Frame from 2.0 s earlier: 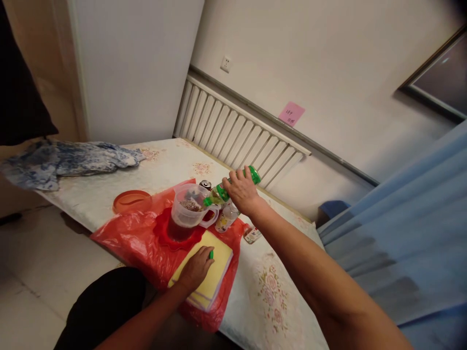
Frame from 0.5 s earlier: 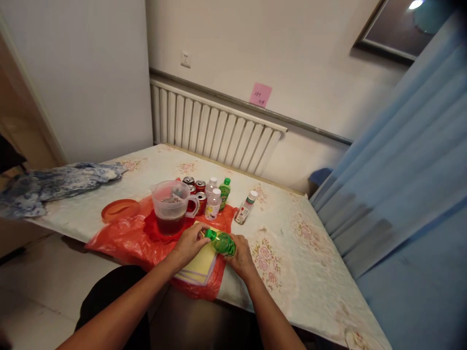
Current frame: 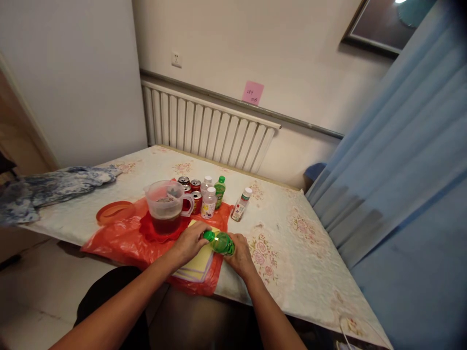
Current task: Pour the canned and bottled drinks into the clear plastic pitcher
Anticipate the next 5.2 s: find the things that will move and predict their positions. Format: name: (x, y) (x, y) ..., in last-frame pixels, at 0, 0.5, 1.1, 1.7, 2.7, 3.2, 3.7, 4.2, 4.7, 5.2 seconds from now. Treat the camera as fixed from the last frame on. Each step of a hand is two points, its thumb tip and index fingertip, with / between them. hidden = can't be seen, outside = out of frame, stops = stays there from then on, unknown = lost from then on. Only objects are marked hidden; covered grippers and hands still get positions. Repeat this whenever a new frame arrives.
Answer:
green plastic tea bottle: (223, 243) (224, 245) (231, 217) (223, 205) stops
green bottle cap: (207, 235) (210, 234) (235, 198) (228, 189) stops
left hand: (206, 239)/(211, 233) (212, 239)/(219, 230) (199, 241)/(201, 241) (196, 243)/(200, 242) (198, 242)/(200, 239) stops
right hand: (225, 251)/(224, 237) (225, 253)/(225, 237) (226, 223)/(231, 212) (219, 209)/(225, 203) (233, 220)/(239, 215) (239, 215)/(249, 211) (236, 212)/(241, 208) (242, 214)/(247, 209) (242, 215)/(248, 208) (238, 217)/(236, 213)

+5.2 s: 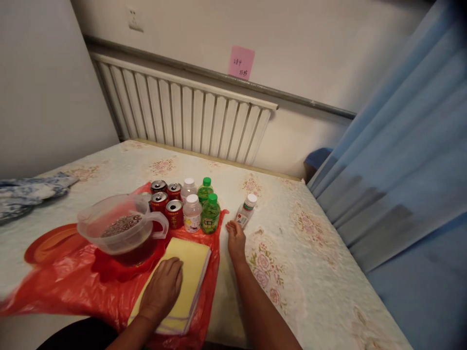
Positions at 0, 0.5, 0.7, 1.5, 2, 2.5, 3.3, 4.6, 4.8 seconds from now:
clear bottle with white label and green neck band: (244, 214) (244, 214) (244, 214) (241, 220) (224, 271) (217, 294) (217, 296) (218, 290) (204, 266)
white bottle cap: (252, 199) (252, 199) (252, 199) (247, 203) (226, 243) (214, 277) (210, 285) (169, 286) (168, 275)
left hand: (181, 270)/(184, 264) (181, 271)/(184, 265) (181, 270)/(184, 265) (181, 269)/(184, 266) (205, 263)/(206, 236) (215, 286)/(220, 264) (214, 295)/(217, 274) (182, 279)/(183, 270) (179, 277)/(184, 265)
right hand: (232, 228)/(229, 222) (221, 224)/(218, 215) (232, 234)/(234, 227) (236, 226)/(243, 218) (221, 282)/(226, 258) (217, 308)/(221, 280) (214, 313)/(220, 285) (215, 304)/(219, 276) (204, 282)/(209, 256)

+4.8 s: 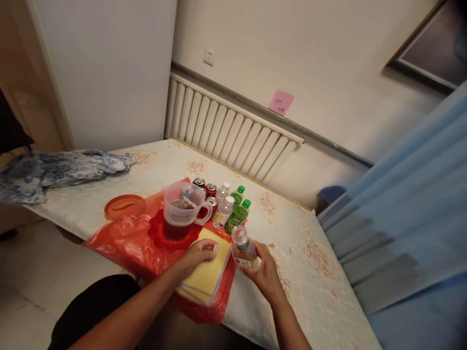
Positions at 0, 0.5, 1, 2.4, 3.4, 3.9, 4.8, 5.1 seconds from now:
clear bottle with white label and green neck band: (244, 249) (233, 204) (224, 196) (207, 185) (212, 194) (233, 214) (237, 259) (236, 260)
white bottle cap: (215, 249) (216, 248) (217, 244) (215, 245) (215, 242) stops
left hand: (218, 255)/(218, 249) (216, 254)/(220, 249) (214, 251)/(220, 246) (214, 250)/(218, 247) (213, 246)/(218, 243) unknown
right hand: (240, 262)/(245, 244) (237, 213)/(234, 194) (234, 199)/(227, 184) (216, 177)/(207, 174) (223, 200)/(217, 184) (231, 223)/(235, 206) (235, 271)/(242, 251) (233, 270)/(241, 251)

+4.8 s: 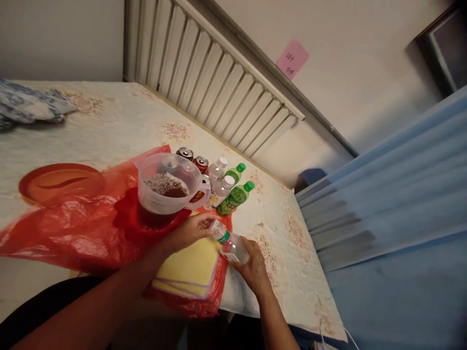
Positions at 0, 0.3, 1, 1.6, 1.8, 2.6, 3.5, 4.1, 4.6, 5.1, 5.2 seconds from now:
clear bottle with white label and green neck band: (233, 246) (232, 247) (231, 246) (231, 246) (232, 246) (231, 247) (264, 219) (262, 189) (246, 188) (244, 183) (242, 181)
white bottle cap: (215, 227) (213, 229) (214, 227) (215, 227) (215, 228) (214, 227) (284, 201) (284, 178) (257, 175) (253, 172) (250, 173)
left hand: (215, 232)/(219, 220) (214, 234)/(221, 223) (217, 230)/(220, 221) (216, 228)/(217, 217) (216, 229)/(217, 221) (215, 230)/(218, 219) (221, 234)/(220, 228) stops
right hand: (231, 259)/(238, 237) (229, 258)/(237, 237) (228, 257)/(236, 237) (227, 257)/(236, 237) (227, 257)/(235, 237) (227, 257)/(235, 237) (261, 228)/(264, 217) (256, 193)/(259, 187) (239, 193)/(243, 185) (236, 197)/(238, 191) (235, 197)/(237, 190)

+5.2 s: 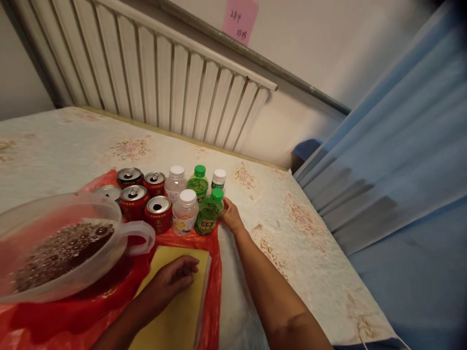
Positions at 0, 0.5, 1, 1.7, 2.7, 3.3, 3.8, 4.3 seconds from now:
left hand: (194, 276)/(197, 265) (192, 279)/(197, 267) (193, 280)/(197, 268) (193, 281)/(197, 269) (191, 282)/(197, 268) (191, 284)/(198, 271) (193, 290)/(202, 289) (193, 297)/(202, 290)
right hand: (213, 209)/(215, 200) (211, 212)/(214, 204) (210, 212)/(214, 205) (209, 213)/(212, 204) (210, 212)/(212, 202) (241, 273)/(239, 263) (243, 279)/(236, 273) (243, 285)/(235, 279)

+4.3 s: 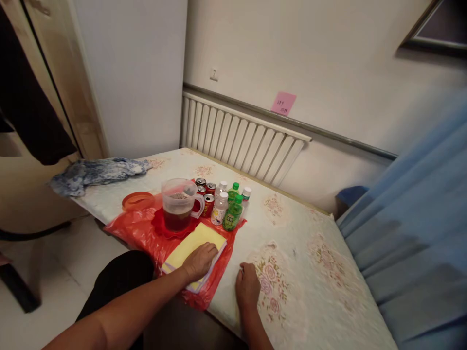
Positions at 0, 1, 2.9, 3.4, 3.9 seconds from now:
left hand: (211, 256)/(217, 258) (212, 258)/(217, 259) (118, 208)/(118, 207) (124, 221)/(116, 228) (122, 219)/(126, 215)

